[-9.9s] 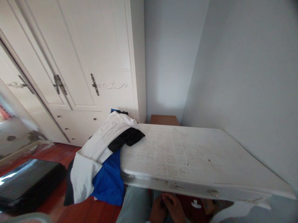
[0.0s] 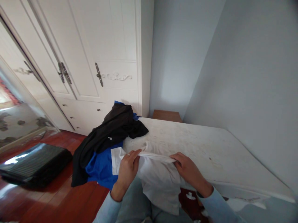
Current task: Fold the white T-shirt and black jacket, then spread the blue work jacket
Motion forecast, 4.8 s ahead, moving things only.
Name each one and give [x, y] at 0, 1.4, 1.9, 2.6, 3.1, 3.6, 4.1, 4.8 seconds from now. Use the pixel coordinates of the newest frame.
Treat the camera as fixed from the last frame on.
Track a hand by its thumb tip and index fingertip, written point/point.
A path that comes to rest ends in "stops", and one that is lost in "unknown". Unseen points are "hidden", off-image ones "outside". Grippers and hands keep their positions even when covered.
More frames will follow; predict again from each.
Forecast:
white T-shirt: [156, 173] [178, 159] [175, 160] [171, 158] [171, 157] [169, 156] [169, 156] [172, 158]
left hand: [137, 156]/[142, 150] [143, 112]/[142, 107] [159, 144]/[156, 136] [161, 143]/[160, 137] [164, 149]/[164, 139] [158, 148]/[158, 139] [157, 149]/[157, 140] [155, 156]/[157, 140]
right hand: [175, 161]/[168, 158] [190, 111]/[194, 106] [203, 148]/[201, 143] [194, 133]/[190, 133] [190, 124]/[186, 120] [188, 151]/[184, 139] [195, 163]/[188, 148] [218, 184]/[210, 170]

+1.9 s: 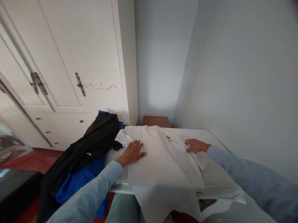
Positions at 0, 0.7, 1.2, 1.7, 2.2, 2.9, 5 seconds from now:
white T-shirt: [162, 168] [158, 167] [158, 166] [156, 165] [156, 165] [158, 167] [159, 165]
left hand: [145, 153]/[143, 144] [147, 152]/[146, 145] [151, 158]/[150, 147] [144, 158]/[144, 148] [143, 159]/[144, 149] [141, 167]/[143, 149] [137, 153]/[138, 151]
right hand: [188, 152]/[186, 147] [178, 138]/[175, 138] [175, 129]/[172, 125] [174, 157]/[170, 145] [180, 169]/[174, 154] [203, 187]/[194, 174] [205, 139]/[210, 140]

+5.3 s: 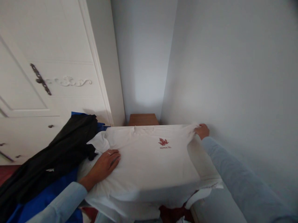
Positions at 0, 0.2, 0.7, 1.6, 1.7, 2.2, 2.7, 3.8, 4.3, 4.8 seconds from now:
white T-shirt: [146, 166] [146, 167] [147, 167] [143, 167] [145, 166] [148, 168] [147, 166] [143, 161] [136, 158] [138, 159]
left hand: [119, 160]/[120, 156] [118, 160]/[120, 156] [118, 160]/[120, 157] [126, 155]/[128, 155] [137, 152]/[141, 151] [169, 141]/[170, 140] [166, 150]/[170, 148] [161, 143]/[162, 138] [157, 139]/[160, 138] [159, 140]/[160, 134]

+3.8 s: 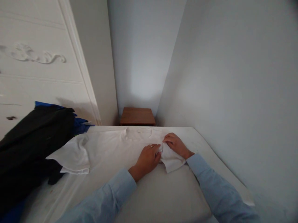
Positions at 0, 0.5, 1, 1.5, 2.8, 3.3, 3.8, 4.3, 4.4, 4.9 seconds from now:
white T-shirt: [135, 177] [126, 173] [128, 173] [129, 169] [126, 166] [125, 164] stops
left hand: [159, 153]/[161, 146] [155, 148]/[160, 147] [159, 150]/[159, 142] [169, 177]/[171, 166] [168, 171]/[168, 161] [167, 163]/[167, 151] [166, 162]/[164, 152] [163, 160]/[163, 151] [162, 160]/[163, 153] [162, 159]/[163, 154]
right hand: [166, 141]/[162, 143] [170, 137]/[167, 138] [169, 138]/[167, 135] [170, 139]/[169, 133] [180, 161]/[177, 158] [185, 162]/[182, 157] [188, 157]/[189, 164] [188, 158]/[188, 162] [188, 158]/[188, 163] [185, 152]/[188, 159]

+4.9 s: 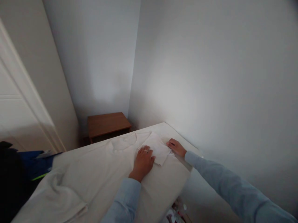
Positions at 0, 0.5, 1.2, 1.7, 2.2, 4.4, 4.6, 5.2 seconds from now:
white T-shirt: [121, 177] [121, 176] [124, 178] [124, 177] [128, 185] [140, 191] [138, 193] [140, 210]
left hand: [153, 156]/[152, 152] [158, 162]/[152, 150] [157, 158]/[150, 149] [157, 159]/[150, 149] [158, 160]/[151, 150] [70, 221]/[78, 200] outside/[75, 205] [63, 222]/[75, 208]
right hand: [166, 143]/[169, 147] [162, 138]/[162, 140] [169, 147]/[165, 146] [148, 141]/[146, 135] [149, 141]/[147, 135] unknown

